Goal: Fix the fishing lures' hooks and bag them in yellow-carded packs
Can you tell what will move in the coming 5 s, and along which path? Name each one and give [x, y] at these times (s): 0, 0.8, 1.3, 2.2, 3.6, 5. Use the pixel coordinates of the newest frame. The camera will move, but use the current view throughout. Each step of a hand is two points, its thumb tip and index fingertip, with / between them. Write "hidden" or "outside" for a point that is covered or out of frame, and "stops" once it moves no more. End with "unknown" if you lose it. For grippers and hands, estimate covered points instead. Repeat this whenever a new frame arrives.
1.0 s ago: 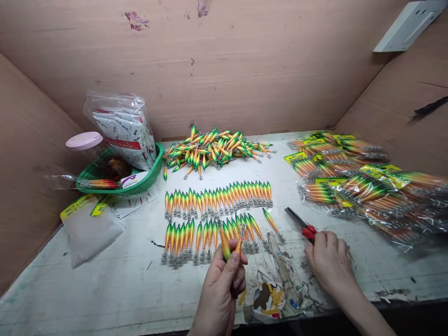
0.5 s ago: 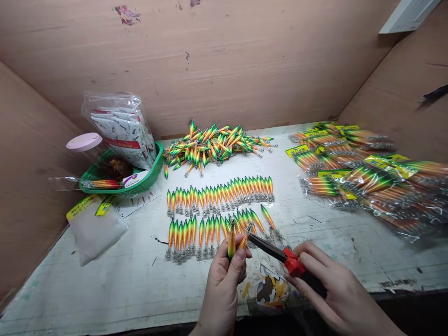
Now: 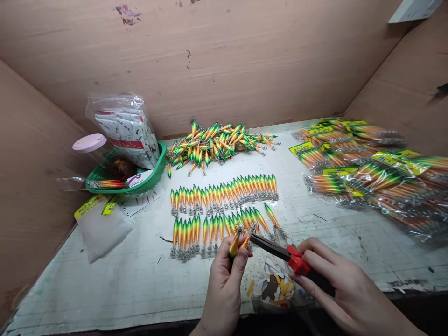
red and black pliers: [298, 261] [302, 265] [304, 274] [293, 268] [301, 261] [303, 262]
green and orange squid lure: [234, 245] [231, 237] [238, 237] [235, 244] [240, 250] [245, 247]
green and orange squid lure: [245, 244] [247, 242] [245, 257] hidden [233, 276] [255, 282]
left hand: [246, 248]/[247, 238] [243, 242]/[245, 237] [239, 239]/[248, 248] [239, 247]/[236, 247] [231, 240]/[249, 259] [243, 259]/[249, 248]
right hand: [298, 271]/[297, 276] [300, 274]/[297, 279] [303, 285]/[301, 288] [291, 278]/[292, 280] [299, 271]/[299, 277] [301, 272]/[305, 282]

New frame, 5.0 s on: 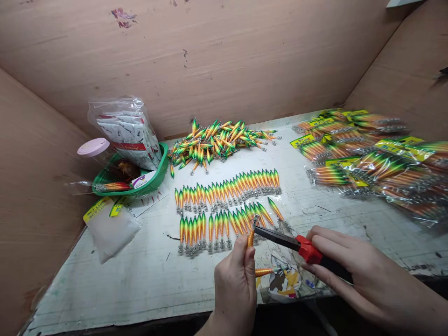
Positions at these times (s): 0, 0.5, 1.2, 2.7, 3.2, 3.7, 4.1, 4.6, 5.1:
red and black pliers: [308, 250] [308, 251] [306, 250] [303, 249] [302, 251] [305, 252] [301, 250] [303, 252] [321, 215]
green and orange squid lure: [251, 240] [250, 240] [250, 238] [248, 239] [247, 240] [248, 241] [244, 240] [246, 242] [240, 243]
green and orange squid lure: [262, 273] [260, 272] [260, 269] [258, 271] [257, 273] [258, 277] [256, 277] [254, 279] [235, 267]
left hand: [249, 252]/[255, 241] [249, 254]/[248, 239] [249, 250]/[252, 236] [248, 251]/[246, 240] [247, 253]/[246, 241] [250, 256]/[246, 242] [244, 253]/[242, 235] [246, 255]/[244, 239] [236, 234]/[248, 252]
right hand: [307, 260]/[311, 270] [304, 261]/[310, 269] [305, 261]/[305, 264] [304, 260]/[304, 265] [300, 262]/[300, 265] [304, 262]/[305, 266] [300, 260]/[303, 266] [302, 260]/[308, 268] [317, 224]/[318, 228]

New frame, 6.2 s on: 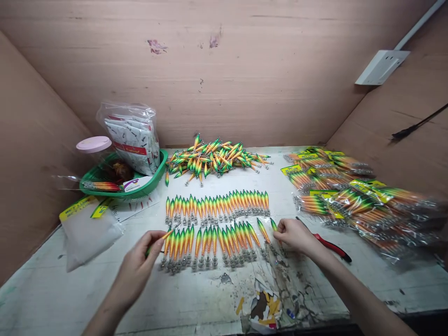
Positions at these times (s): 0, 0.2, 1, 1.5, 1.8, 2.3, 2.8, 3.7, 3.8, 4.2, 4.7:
green and orange squid lure: [158, 243] [131, 246] [178, 187] hidden hidden hidden hidden hidden hidden hidden hidden
green and orange squid lure: [276, 230] [269, 231] [262, 231] stops
green and orange squid lure: hidden hidden hidden hidden [186, 144] [181, 133] [179, 148] [202, 161] [211, 170] [221, 186] [228, 193]
green and orange squid lure: hidden hidden hidden hidden hidden hidden [241, 180] [261, 170] [259, 177] [248, 189] [249, 196]
left hand: [167, 241]/[167, 240] [138, 247]/[134, 242] [180, 186]/[178, 186] [197, 154]/[194, 151] [190, 145]/[187, 144] [181, 130]/[179, 131] [178, 145]/[177, 146] [200, 158]/[203, 150] [208, 166]/[214, 156] [221, 183]/[229, 169] [230, 189]/[234, 180]
right hand: [278, 233]/[283, 237] [269, 231]/[275, 238] [251, 214]/[262, 223] [258, 219]/[267, 229] [261, 215]/[270, 226] [258, 211]/[265, 222] [239, 179]/[242, 178] [262, 170]/[254, 170] [261, 175]/[249, 169] [253, 189]/[245, 176] [246, 192]/[248, 189]

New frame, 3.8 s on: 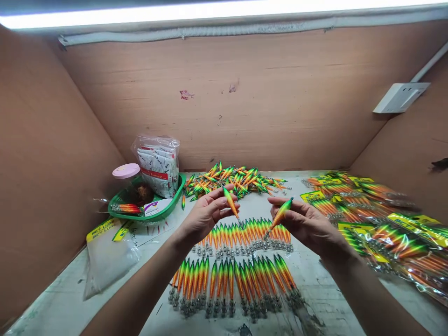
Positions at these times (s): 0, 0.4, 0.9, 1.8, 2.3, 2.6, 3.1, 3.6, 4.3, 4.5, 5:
green and orange squid lure: [230, 202] [242, 221] [248, 226] hidden hidden hidden hidden hidden hidden hidden hidden
green and orange squid lure: [281, 213] [271, 226] [272, 232] [285, 272] hidden hidden hidden hidden hidden hidden hidden
green and orange squid lure: hidden hidden hidden hidden hidden [232, 169] [226, 170] [244, 205] [255, 234] [257, 242] [299, 264]
green and orange squid lure: hidden hidden hidden hidden hidden [259, 173] [268, 161] [268, 210] [263, 232] [277, 239] [336, 274]
left hand: [228, 198]/[233, 186] [243, 218]/[250, 202] [250, 223]/[253, 212] [183, 222]/[186, 222] [252, 189]/[251, 183] [240, 166]/[237, 163] [231, 164]/[232, 165] [245, 203]/[247, 196] [263, 237]/[257, 228] [270, 244]/[264, 239] [304, 267]/[300, 249]
right hand: [283, 210]/[269, 201] [276, 226]/[266, 210] [269, 229]/[269, 223] [269, 198]/[272, 195] [252, 183]/[255, 178] [255, 174]/[258, 170] [264, 157]/[265, 154] [271, 208]/[265, 195] [266, 233]/[259, 217] [279, 239]/[274, 225] [341, 269]/[333, 250]

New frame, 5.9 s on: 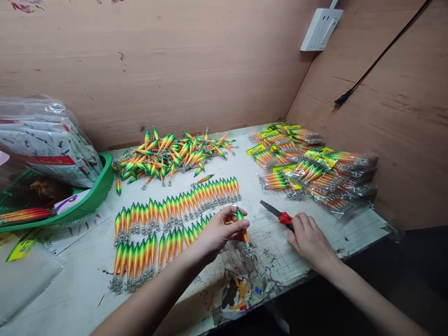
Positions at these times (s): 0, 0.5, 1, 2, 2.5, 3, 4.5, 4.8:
red and black pliers: [286, 219] [286, 259] [284, 257] [295, 261] [284, 226] [280, 217] stops
green and orange squid lure: [204, 179] [204, 179] [204, 179] [204, 179] [204, 179] [203, 176] [248, 205] [242, 215]
left hand: [254, 221]/[245, 216] [254, 225]/[243, 220] [255, 223]/[241, 218] [252, 232]/[249, 230] [250, 214]/[243, 199] [217, 186]/[213, 181] [251, 212]/[249, 201] [221, 181]/[214, 174]
right hand: [288, 229]/[290, 233] [287, 270]/[295, 279] [284, 267]/[291, 276] [298, 269]/[306, 281] [280, 230]/[286, 231] [275, 224]/[284, 223] stops

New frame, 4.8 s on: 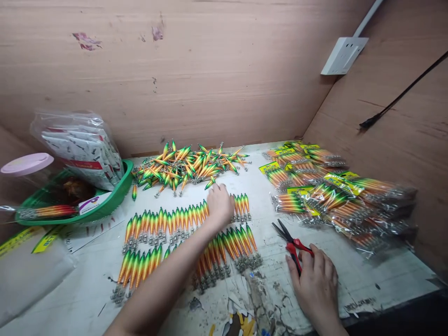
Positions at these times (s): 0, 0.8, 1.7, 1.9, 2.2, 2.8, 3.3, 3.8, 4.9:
green and orange squid lure: hidden hidden [230, 190] [233, 201] [265, 235] [254, 238] stops
green and orange squid lure: hidden hidden hidden hidden hidden hidden hidden [202, 177] [219, 209]
green and orange squid lure: hidden hidden hidden hidden hidden hidden hidden [226, 171] [245, 211]
left hand: [231, 198]/[225, 190] [193, 155]/[192, 158] [227, 193]/[227, 186] [229, 206]/[229, 195] [258, 232]/[262, 231] [221, 186]/[218, 181] [211, 188]/[206, 186] [207, 177]/[203, 175] [218, 204]/[223, 186]
right hand: [288, 258]/[297, 257] [288, 257]/[298, 256] [288, 257]/[297, 256] [288, 257]/[297, 256] [289, 257]/[297, 256] [287, 258]/[297, 256] [223, 193]/[228, 193] [220, 170]/[223, 167] [251, 206]/[249, 189]

